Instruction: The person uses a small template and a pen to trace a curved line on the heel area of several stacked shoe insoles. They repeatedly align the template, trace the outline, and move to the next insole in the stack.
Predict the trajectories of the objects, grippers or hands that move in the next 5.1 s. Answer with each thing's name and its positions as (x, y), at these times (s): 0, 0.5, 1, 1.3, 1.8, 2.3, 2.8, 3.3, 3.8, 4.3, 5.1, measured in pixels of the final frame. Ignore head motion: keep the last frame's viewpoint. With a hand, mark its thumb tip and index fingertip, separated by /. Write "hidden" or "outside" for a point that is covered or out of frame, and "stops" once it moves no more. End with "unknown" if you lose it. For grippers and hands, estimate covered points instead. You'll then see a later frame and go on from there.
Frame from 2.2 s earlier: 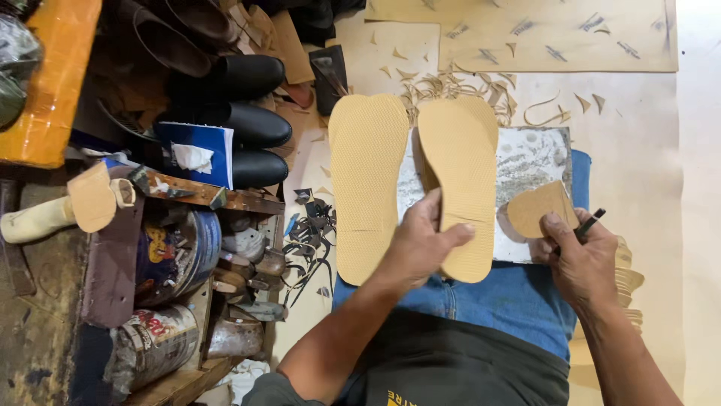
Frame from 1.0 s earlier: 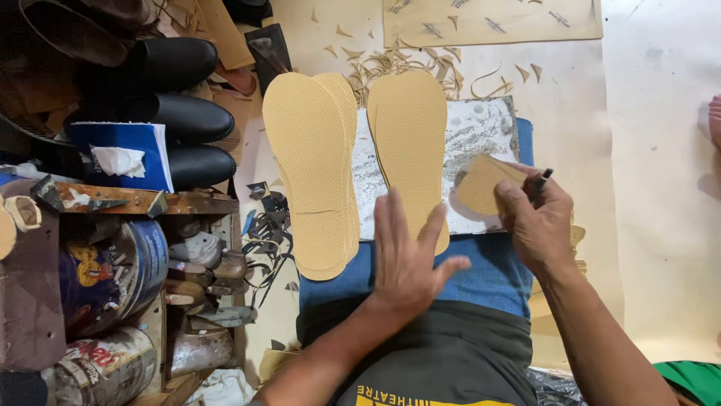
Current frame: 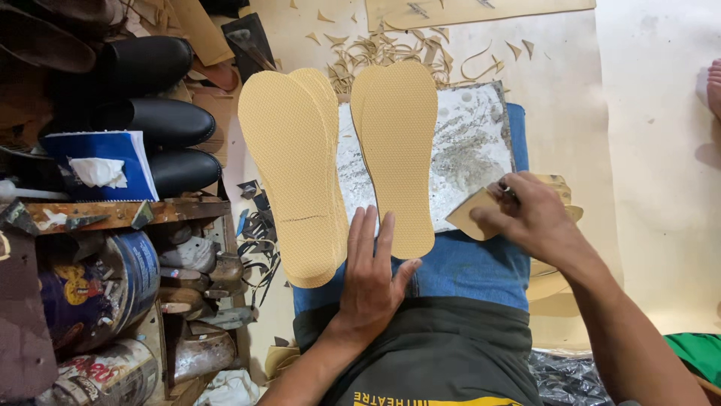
brown cardboard heel template: (474, 214) (408, 224) (404, 229) (406, 228) (405, 228) (404, 228) (405, 226) (405, 228) (404, 227) (406, 224) (409, 224)
black pen: (507, 193) (466, 210) (456, 215) (458, 220) (456, 233) (441, 239) (439, 241) (454, 229) (456, 234) (457, 223) (460, 220)
left hand: (420, 256)/(391, 211) (409, 257)/(392, 219) (403, 256)/(394, 228) (408, 257)/(395, 229) (404, 254)/(394, 227) (407, 255)/(394, 229) (409, 254)/(396, 230) (410, 255)/(397, 231) (415, 253)/(400, 232) (410, 252)/(410, 233) (410, 253)/(417, 239)
right hand: (474, 215)/(503, 205) (425, 219)/(429, 189) (419, 224)/(421, 199) (424, 219)/(423, 194) (421, 248)/(428, 198) (423, 246)/(417, 195) (419, 246)/(423, 201) (426, 233)/(422, 198) (425, 232)/(427, 203) (421, 233)/(421, 203) (425, 235)/(425, 195)

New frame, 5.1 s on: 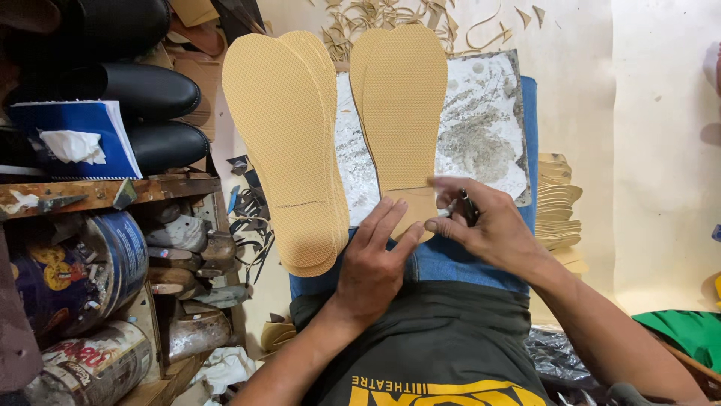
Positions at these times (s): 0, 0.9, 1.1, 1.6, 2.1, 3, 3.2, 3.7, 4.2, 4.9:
brown cardboard heel template: (413, 210) (405, 219) (411, 210) (414, 209) (442, 190) (506, 138) (507, 138) (456, 183) (425, 198) (426, 198)
black pen: (467, 206) (441, 203) (466, 189) (481, 183) (508, 174) (555, 158) (556, 159) (514, 177) (431, 230) (489, 181)
tan textured insole: (404, 130) (404, 130) (404, 130) (404, 130) (404, 130) (409, 127) (338, 136) (312, 141) (297, 151) (297, 151)
left hand: (414, 240)/(422, 225) (412, 242)/(428, 225) (410, 240)/(429, 220) (406, 242)/(426, 219) (359, 181)/(365, 167) (387, 173)/(378, 124) (312, 186)/(270, 137) (345, 220)/(296, 171) (374, 228)/(352, 195) (426, 243)/(396, 199)
right hand: (430, 221)/(431, 179) (416, 197)/(404, 192) (448, 187)/(441, 181) (470, 184)/(464, 191) (446, 195)/(454, 186) (514, 143)/(517, 150) (517, 144)/(521, 152) (469, 182)/(470, 150) (416, 225)/(423, 206) (443, 197)/(446, 174)

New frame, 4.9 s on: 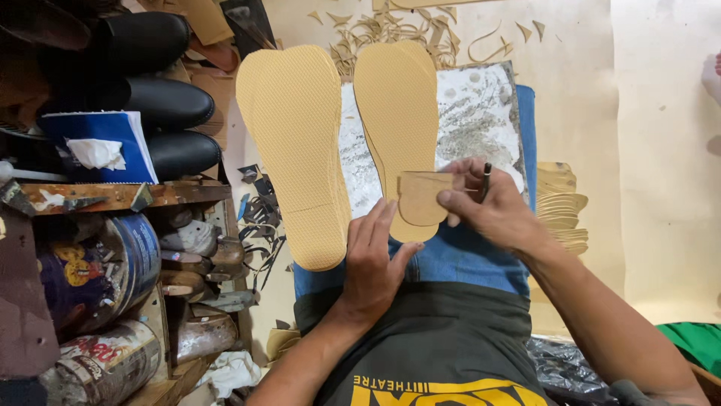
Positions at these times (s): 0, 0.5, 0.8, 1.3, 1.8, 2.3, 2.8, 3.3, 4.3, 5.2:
brown cardboard heel template: (425, 198) (412, 214) (411, 215) (411, 215) (412, 215) (412, 214) (413, 212) stops
black pen: (484, 182) (465, 199) (464, 198) (470, 204) (471, 217) (474, 210) (469, 214) (468, 220) (467, 224) (498, 173)
left hand: (425, 241)/(395, 198) (414, 241)/(399, 207) (412, 237)/(400, 211) (418, 243)/(400, 218) (422, 238)/(400, 206) (427, 239)/(406, 205) (424, 241)/(410, 214) (425, 241)/(413, 218) (426, 238)/(415, 207) (422, 239)/(429, 221)
right hand: (441, 197)/(444, 175) (425, 212)/(428, 186) (425, 212)/(427, 189) (428, 213)/(433, 186) (436, 218)/(442, 191) (437, 210)/(439, 188) (437, 212)/(437, 189) (434, 215)/(439, 190) (432, 226)/(440, 188) (468, 167)/(448, 180)

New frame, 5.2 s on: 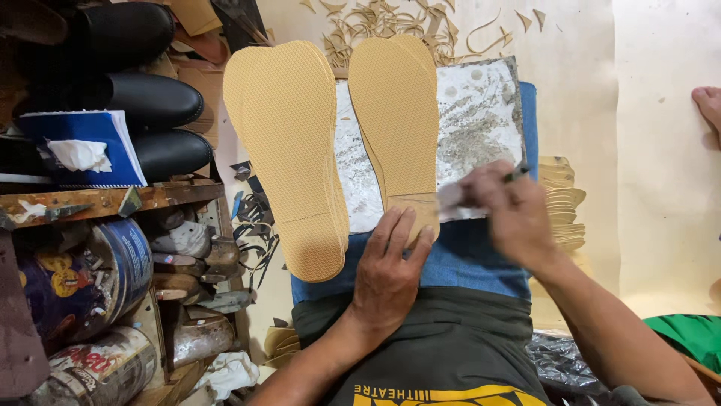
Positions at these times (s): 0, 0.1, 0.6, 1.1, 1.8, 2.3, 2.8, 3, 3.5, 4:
brown cardboard heel template: (416, 214) (416, 217) (406, 224) (406, 224) (415, 216) (418, 222) (497, 159) (496, 157) (495, 150) (480, 154)
black pen: (501, 180) (457, 197) (427, 205) (429, 205) (499, 184) (452, 207) (545, 169) (543, 167) (541, 164) (532, 160)
tan textured insole: (395, 139) (395, 139) (395, 139) (395, 139) (395, 139) (395, 139) (401, 140) (398, 136) (338, 104) (286, 147)
left hand: (421, 245)/(428, 228) (417, 242)/(429, 227) (413, 239)/(428, 231) (411, 241)/(427, 230) (409, 242)/(420, 230) (361, 168)/(374, 142) (438, 136)/(375, 76) (441, 138)/(371, 51) (296, 72)/(279, 33) (246, 107)/(221, 59)
right hand: (469, 174)/(449, 186) (440, 197)/(431, 189) (415, 202)/(404, 195) (415, 203)/(403, 196) (480, 175)/(475, 179) (416, 237)/(439, 204) (487, 158)/(500, 162) (494, 160)/(496, 157) (499, 154)/(509, 148) (490, 162)/(502, 125)

